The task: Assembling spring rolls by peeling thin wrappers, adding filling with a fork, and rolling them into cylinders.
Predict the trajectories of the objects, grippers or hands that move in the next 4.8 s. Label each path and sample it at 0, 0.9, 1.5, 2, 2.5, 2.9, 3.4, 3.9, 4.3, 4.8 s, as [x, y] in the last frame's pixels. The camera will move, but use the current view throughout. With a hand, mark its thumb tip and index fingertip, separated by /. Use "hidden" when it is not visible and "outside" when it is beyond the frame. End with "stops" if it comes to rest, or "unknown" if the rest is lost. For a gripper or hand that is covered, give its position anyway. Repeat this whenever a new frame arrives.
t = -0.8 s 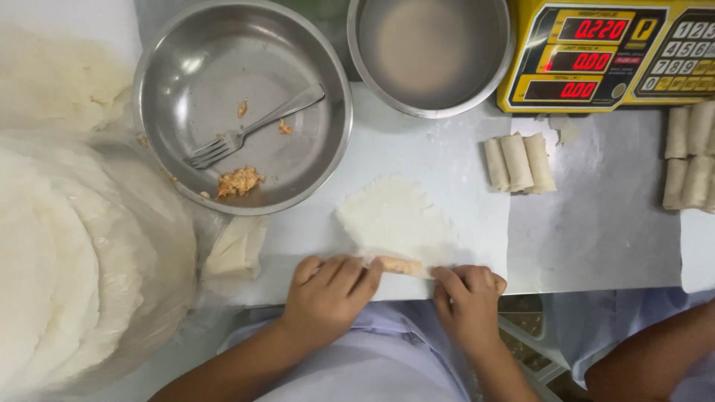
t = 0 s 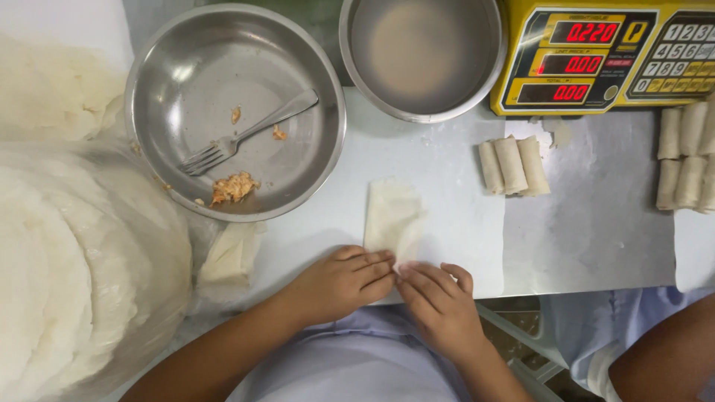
thin spring roll wrapper with filling: [394, 229] [390, 231] [391, 229] [389, 234] [392, 230] [392, 220] [394, 220] [393, 211] [393, 211] [397, 205]
left hand: [380, 280]/[394, 275] [381, 275]/[384, 277] [381, 274]/[384, 275] [373, 277]/[389, 269] [383, 273]/[384, 264] [385, 257]/[383, 245] [387, 253]/[385, 240] [381, 240]/[388, 225] [382, 236]/[382, 222] [386, 214]/[389, 205]
right hand: [413, 290]/[399, 282] [420, 205]/[417, 164] [406, 205]/[401, 162] [400, 218]/[387, 187] [409, 270]/[398, 260] [407, 254]/[397, 244] [405, 251]/[398, 241] [405, 238]/[400, 227] [404, 236]/[399, 221] [412, 209]/[403, 202]

